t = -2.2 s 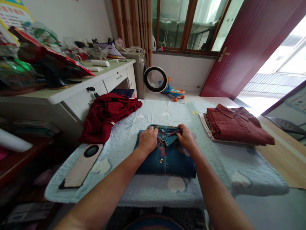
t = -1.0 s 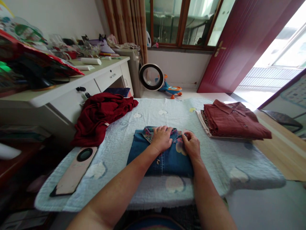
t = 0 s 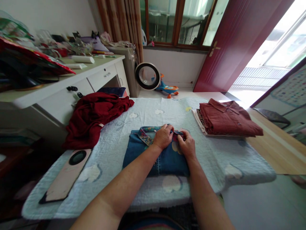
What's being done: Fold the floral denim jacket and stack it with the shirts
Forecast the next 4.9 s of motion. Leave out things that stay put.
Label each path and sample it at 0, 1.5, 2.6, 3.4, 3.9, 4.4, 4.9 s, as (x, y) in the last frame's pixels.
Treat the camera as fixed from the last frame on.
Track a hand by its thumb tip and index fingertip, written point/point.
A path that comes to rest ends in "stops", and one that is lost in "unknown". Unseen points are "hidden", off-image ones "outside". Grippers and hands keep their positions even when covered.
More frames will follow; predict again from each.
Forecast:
left hand: (172, 133)/(174, 131) (175, 133)/(176, 133) (175, 135)/(175, 132) (175, 137)/(177, 133) (176, 134)/(176, 133) (177, 134)/(177, 132) (179, 135)/(177, 133)

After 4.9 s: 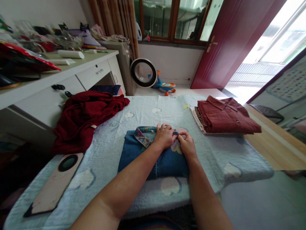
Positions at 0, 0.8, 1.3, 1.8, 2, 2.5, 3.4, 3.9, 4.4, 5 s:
left hand: (177, 135)/(175, 133) (174, 136)/(175, 131) (174, 137)/(171, 127) (168, 137)/(168, 128) (158, 143)/(157, 134) (159, 148)/(157, 136) (147, 140)/(144, 127) (134, 143)/(132, 132) (145, 149)/(138, 136) (149, 156)/(144, 141)
right hand: (177, 135)/(177, 135) (179, 134)/(175, 132) (179, 134)/(178, 135) (179, 135)/(179, 135) (176, 137)/(175, 136) (162, 139)/(162, 131) (159, 141)/(161, 132) (163, 142)/(163, 131) (155, 150)/(158, 138) (158, 152)/(160, 139)

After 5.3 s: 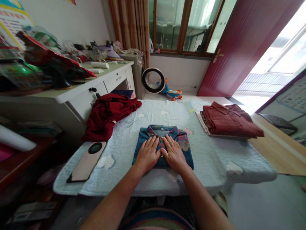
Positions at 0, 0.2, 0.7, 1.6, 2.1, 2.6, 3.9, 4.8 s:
left hand: (160, 150)/(159, 139) (159, 151)/(157, 139) (153, 150)/(149, 138) (148, 136)/(150, 130) (151, 136)/(154, 129) (150, 134)/(152, 127) (154, 140)/(158, 137) (154, 139)/(152, 128)
right hand: (161, 149)/(163, 138) (163, 149)/(166, 138) (166, 149)/(170, 139) (168, 142)/(167, 134) (151, 153)/(151, 144) (160, 155)/(157, 149) (158, 148)/(154, 142) (158, 147)/(154, 142)

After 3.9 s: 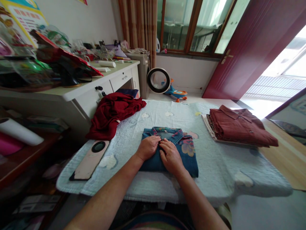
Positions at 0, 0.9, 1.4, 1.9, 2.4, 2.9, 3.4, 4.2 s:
floral denim jacket: (167, 151) (167, 151) (166, 151) (166, 151) (168, 149) (183, 143) (253, 119) (248, 124)
left hand: (158, 142)/(162, 140) (157, 141)/(156, 130) (152, 140)/(146, 129) (150, 145)/(143, 137) (152, 145)/(152, 141) (160, 138)/(158, 130) (232, 112)/(225, 102) (228, 114)/(227, 114)
right hand: (161, 151)/(157, 145) (161, 151)/(157, 145) (171, 156)/(171, 144) (188, 151)/(194, 145) (186, 147)/(185, 144) (202, 141)/(198, 135) (275, 119)/(273, 113) (262, 124)/(260, 123)

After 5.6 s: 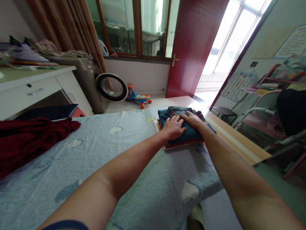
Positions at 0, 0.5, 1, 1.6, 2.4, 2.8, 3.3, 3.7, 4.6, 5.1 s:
dark red garment: (27, 139) (27, 139) (27, 139) (27, 139) (27, 139) (27, 139) (27, 139) (27, 139) (27, 160) (60, 158)
left hand: (186, 128)/(186, 122) (175, 114)/(174, 113) (181, 118)/(183, 112) (183, 125)/(180, 117) (134, 173)/(137, 154) (100, 176)/(102, 163) (96, 178)/(99, 165) (30, 176)/(22, 168) (45, 173)/(57, 157) (77, 186)/(89, 161)
right hand: (181, 114)/(184, 112) (180, 115)/(183, 111) (185, 115)/(185, 111) (182, 118)/(182, 114) (163, 128)/(162, 123) (112, 155)/(119, 146) (115, 157)/(118, 149) (116, 156)/(119, 149) (117, 156)/(119, 150) (109, 163)/(106, 151)

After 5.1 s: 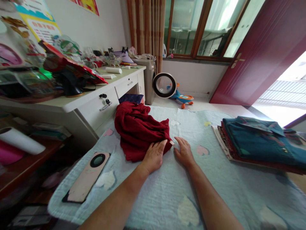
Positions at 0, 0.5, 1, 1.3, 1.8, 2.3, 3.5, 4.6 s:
dark red garment: (140, 130) (143, 130) (148, 128) (149, 131) (150, 133) (156, 134) (158, 157) (171, 159)
left hand: (160, 155)/(168, 141) (160, 149)/(165, 144) (156, 148)/(160, 142) (159, 153)/(163, 146) (158, 149)/(161, 140) (156, 148)/(160, 144) (137, 129)/(125, 122) unknown
right hand: (176, 148)/(174, 138) (178, 145)/(175, 142) (184, 146)/(179, 139) (180, 148)/(178, 153) (178, 146)/(179, 137) (196, 146)/(192, 139) (176, 144)/(174, 140) (183, 131)/(187, 127)

